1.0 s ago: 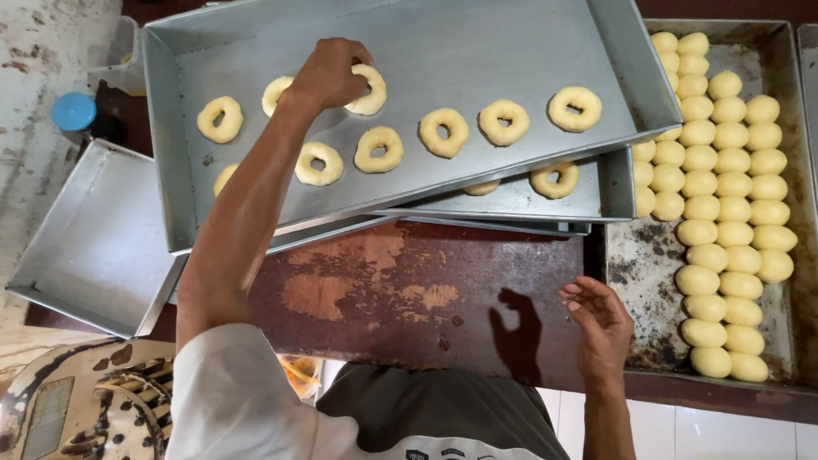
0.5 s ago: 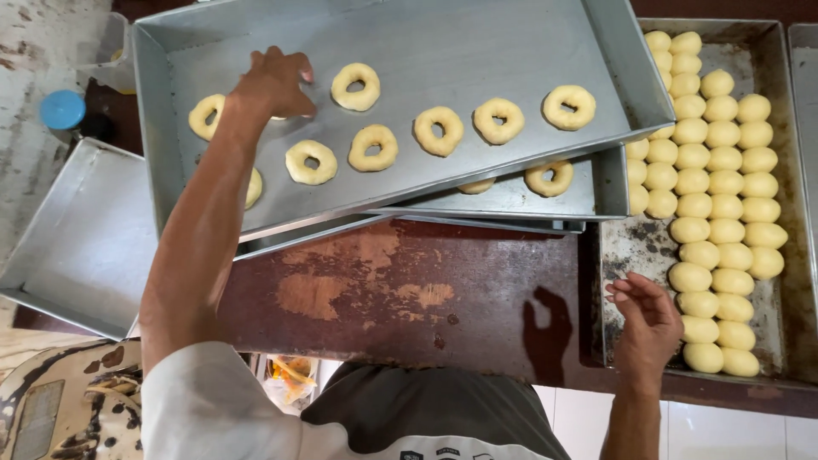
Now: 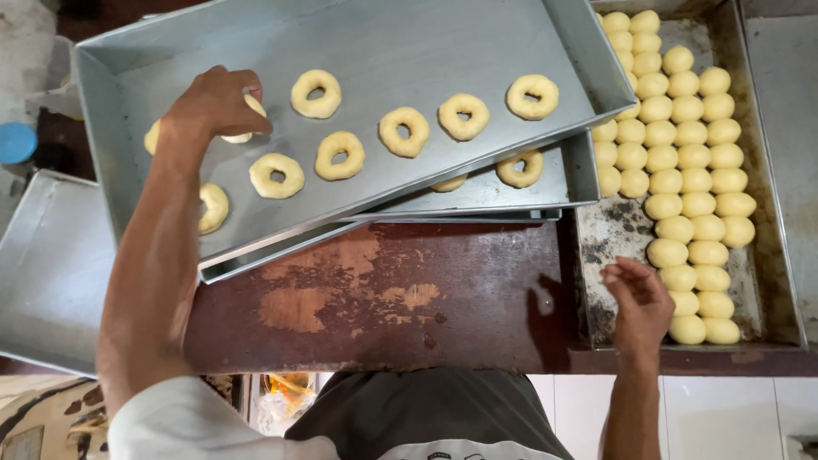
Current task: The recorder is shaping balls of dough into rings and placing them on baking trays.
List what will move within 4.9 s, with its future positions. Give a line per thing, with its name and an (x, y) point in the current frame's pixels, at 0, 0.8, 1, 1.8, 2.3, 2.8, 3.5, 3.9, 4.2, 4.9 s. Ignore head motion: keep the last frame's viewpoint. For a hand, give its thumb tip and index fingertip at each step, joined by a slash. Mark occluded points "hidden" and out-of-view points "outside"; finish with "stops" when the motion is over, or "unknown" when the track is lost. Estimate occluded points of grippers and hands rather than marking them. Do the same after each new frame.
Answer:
pale yellow piece of dough: (688, 330) (687, 332) (690, 329) (489, 309) (488, 300) (490, 304) (487, 297) (488, 305) (492, 306) (497, 305)
left hand: (259, 134)/(255, 97) (384, 328)/(408, 290) (420, 343)/(444, 314) (497, 310)/(502, 280) (488, 318)/(474, 255) (474, 303)/(458, 243) (477, 308)/(483, 294) (485, 316)/(490, 270) (488, 316)/(491, 276) (479, 311)/(483, 261)
right hand: (607, 278)/(620, 258) (672, 326)/(698, 340) (688, 328)/(707, 337) (498, 343)/(514, 296) (485, 310)/(507, 276) (501, 317)/(511, 273) (496, 299)/(493, 272) (488, 304)/(487, 273) (492, 311)/(484, 286) (496, 317)/(485, 277)

